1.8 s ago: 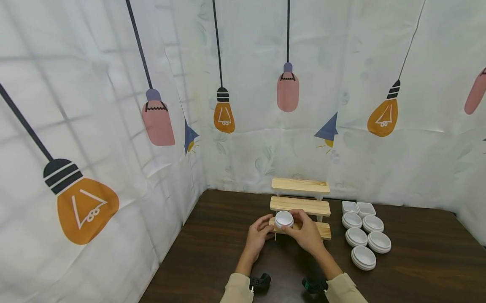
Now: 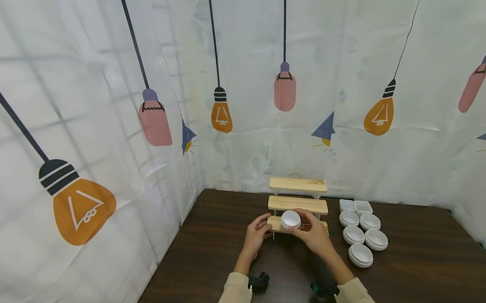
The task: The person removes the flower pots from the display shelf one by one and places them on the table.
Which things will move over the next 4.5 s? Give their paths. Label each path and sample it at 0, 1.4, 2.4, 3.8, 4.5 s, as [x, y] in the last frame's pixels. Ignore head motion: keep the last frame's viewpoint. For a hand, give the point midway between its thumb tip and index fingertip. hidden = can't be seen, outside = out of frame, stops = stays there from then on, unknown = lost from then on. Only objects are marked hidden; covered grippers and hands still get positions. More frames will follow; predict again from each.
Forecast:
small round white flower pot: [291, 221] [321, 231] [348, 238] [382, 246] [386, 252]
right hand: [284, 221] [315, 233] [344, 239] [378, 248] [383, 253]

